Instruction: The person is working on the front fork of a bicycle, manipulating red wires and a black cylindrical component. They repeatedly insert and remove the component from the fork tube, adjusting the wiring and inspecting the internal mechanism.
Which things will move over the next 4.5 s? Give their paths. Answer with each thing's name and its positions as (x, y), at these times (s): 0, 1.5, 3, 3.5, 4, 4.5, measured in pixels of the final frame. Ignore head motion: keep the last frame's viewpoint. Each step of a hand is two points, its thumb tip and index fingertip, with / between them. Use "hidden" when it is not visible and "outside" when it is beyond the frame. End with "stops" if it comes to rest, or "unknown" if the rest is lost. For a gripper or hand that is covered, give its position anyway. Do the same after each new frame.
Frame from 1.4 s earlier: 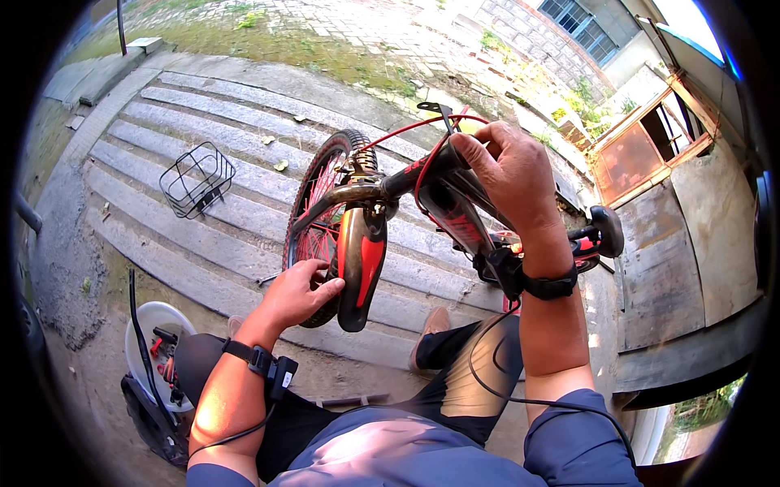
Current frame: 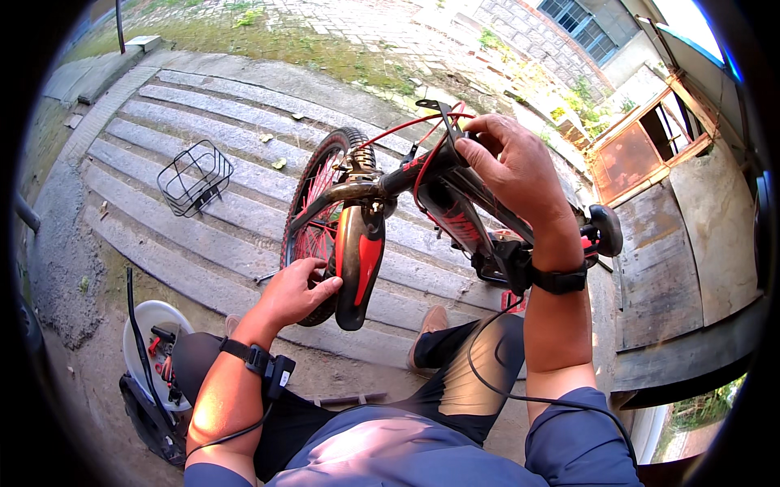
dark headset locknut: (475, 141) (500, 149) (508, 158) (515, 155) (504, 152) (503, 151)
right hand: (463, 149)/(466, 129) (464, 152)/(470, 138) (468, 162)/(481, 136) (474, 155)/(485, 131) (473, 157)/(474, 139) (470, 156)/(471, 137)

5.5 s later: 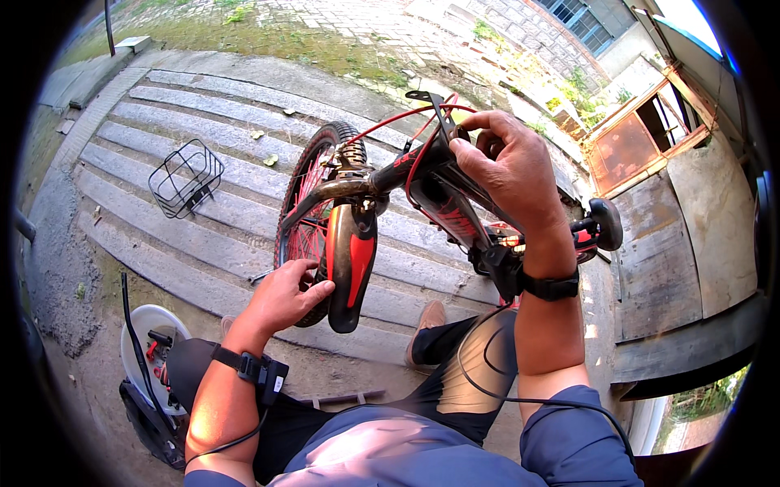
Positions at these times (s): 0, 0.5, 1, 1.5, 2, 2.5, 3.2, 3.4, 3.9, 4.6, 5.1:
dark headset locknut: (492, 145) (492, 138) (490, 137) (444, 223) (398, 303) (346, 299) (279, 292) (274, 286) (275, 283) (141, 268) hidden
thin metal washer ring: (459, 135) (461, 135) (458, 135) (496, 160) (378, 312) (334, 305) (278, 294) (271, 289) (273, 285) hidden hidden
black and red bicycle: (442, 202) (442, 202) (442, 202) (442, 202) (442, 202) (442, 202) (442, 202) (442, 202) (439, 180) (435, 185) (435, 176)
left hand: (331, 286)/(313, 265) (332, 287)/(313, 265) (331, 287)/(312, 266) (328, 283)/(309, 262) (319, 288)/(340, 294) (280, 265)/(343, 286) (248, 248)/(296, 263) (245, 247)/(288, 258) (252, 249)/(286, 257) (129, 257)/(136, 250) (159, 364)/(164, 369)
right hand: (459, 146)/(463, 131) (458, 144)/(462, 132) (459, 144)/(463, 135) (493, 170)/(488, 154) (372, 328)/(370, 305) (314, 347)/(313, 319) (412, 235)/(418, 216) (466, 195)/(479, 174) (430, 163)/(453, 135) (436, 172)/(452, 137) (439, 167)/(457, 140)

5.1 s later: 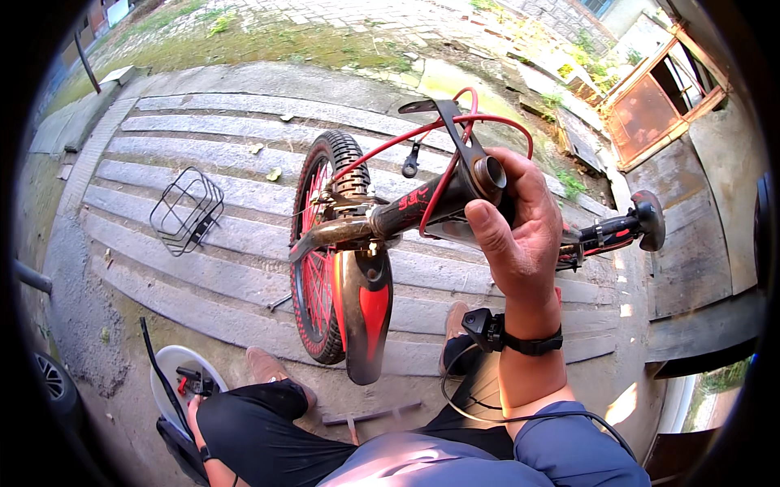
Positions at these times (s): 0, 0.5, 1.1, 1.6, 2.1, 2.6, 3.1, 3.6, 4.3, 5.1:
black metal mounting bracket: (451, 118) (451, 118) (451, 118) (450, 125) (445, 122) (467, 131) (459, 130) (442, 145) (429, 155) (444, 124)
red brake cable with black lever: (448, 121) (448, 121) (448, 121) (448, 121) (448, 121) (448, 121) (440, 120) (434, 138) (438, 152) (441, 138)
black and red bicycle: (457, 219) (456, 217) (483, 211) (473, 207) stops
left hand: (191, 397)/(197, 401) (192, 399)/(195, 400) (203, 182)/(215, 172) (410, 103)/(410, 107) (411, 95)/(410, 96) (430, 151)/(424, 104) (423, 151)/(417, 101) (412, 178)/(396, 118) (379, 178)/(367, 115) (397, 130)/(403, 94)
right hand: (461, 204)/(482, 156) (455, 218)/(477, 157) (434, 208)/(455, 162) (420, 211)/(445, 162) (418, 211)/(443, 162) (415, 213)/(441, 163) (412, 213)/(443, 161) (416, 216)/(445, 168) (422, 219)/(444, 163) (422, 215)/(448, 160)

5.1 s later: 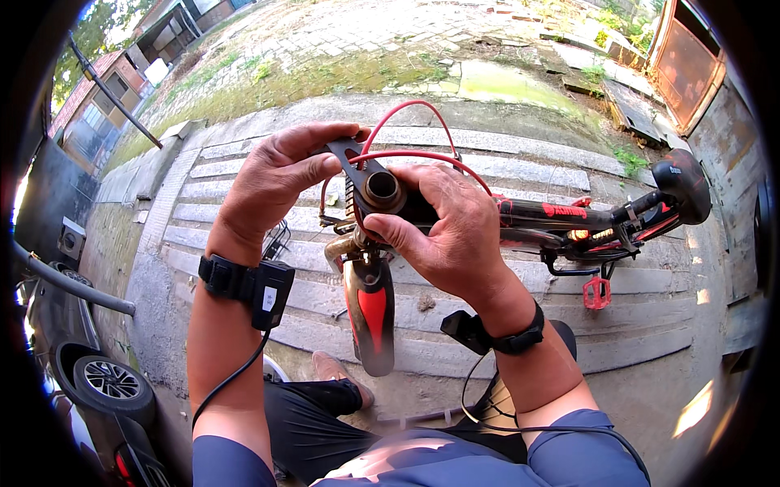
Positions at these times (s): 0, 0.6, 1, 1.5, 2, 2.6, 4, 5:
black metal mounting bracket: (349, 155) (349, 152) (349, 151) (352, 159) (350, 160) (346, 155) (406, 133) (407, 121)
red brake cable with black lever: (400, 153) (398, 154) (396, 153) (399, 154) (399, 154) (380, 157) (383, 54) (379, 65)
black and red bicycle: (419, 213) (421, 213) (421, 214) (422, 214) (422, 213) (429, 216) (441, 240) (441, 240)
left hand: (340, 163)/(355, 128) (325, 144)/(352, 128) (322, 139)/(355, 125) (340, 167)/(353, 136) (340, 170)/(350, 138) (314, 187)/(312, 144) (359, 279)/(360, 270) (371, 283)/(369, 275)
right hand: (371, 224)/(392, 174) (377, 215)/(392, 165) (374, 215)/(388, 166) (377, 214)/(390, 165) (373, 220)/(392, 168) (389, 211)/(397, 169) (378, 54)/(392, 74) (393, 160)/(411, 144)

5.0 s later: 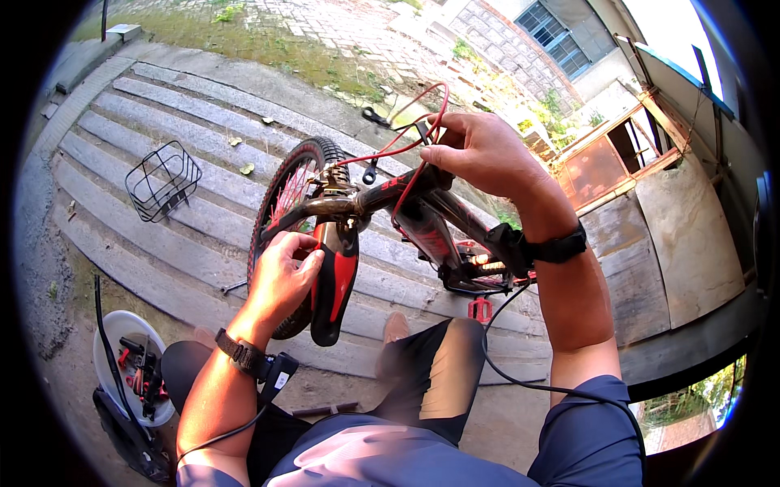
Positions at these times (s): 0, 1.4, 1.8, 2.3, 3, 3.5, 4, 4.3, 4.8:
black metal mounting bracket: (423, 130) (421, 132) (422, 132) (403, 135) (388, 151) (383, 150) (383, 146) (379, 140) (374, 140)
red brake cable with black lever: (441, 85) (420, 84) (423, 83) (433, 150) stops
black and red bicycle: (425, 228) (425, 228) (425, 228) (421, 219) (414, 217) stops
left hand: (320, 254)/(315, 247) (321, 256)/(314, 246) (320, 256)/(312, 245) (358, 171)/(371, 128) (410, 128)/(396, 127) (410, 123)/(389, 129) (402, 132)/(397, 130) (390, 133)/(400, 123) (385, 134)/(392, 122)
right hand: (425, 154)/(429, 149) (426, 158)/(425, 132) (424, 156)/(424, 144) (419, 172)/(427, 135) (412, 186)/(405, 151) (409, 186)/(403, 152) (423, 187)/(411, 152) stops

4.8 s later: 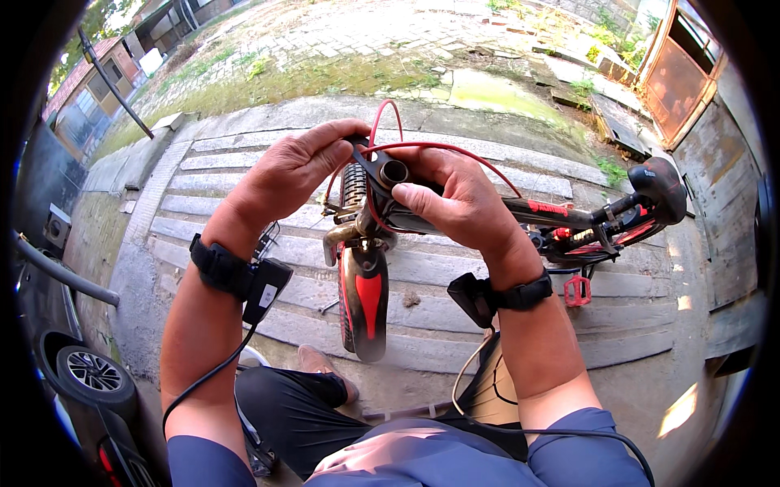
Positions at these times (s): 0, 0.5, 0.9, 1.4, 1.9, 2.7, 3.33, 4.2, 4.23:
left hand: (350, 151)/(364, 131) (345, 167)/(347, 137) (346, 166)/(347, 138) (349, 159)/(356, 136) (367, 144)/(383, 122) (354, 125)/(380, 124) (349, 126)/(374, 123) (342, 122)/(362, 122) (341, 123)/(361, 122)
right hand: (399, 193)/(379, 157) (403, 191)/(381, 158) (399, 190)/(379, 158) (397, 192)/(383, 159) (391, 192)/(387, 143) (389, 191)/(384, 146) (386, 202)/(380, 155) stops

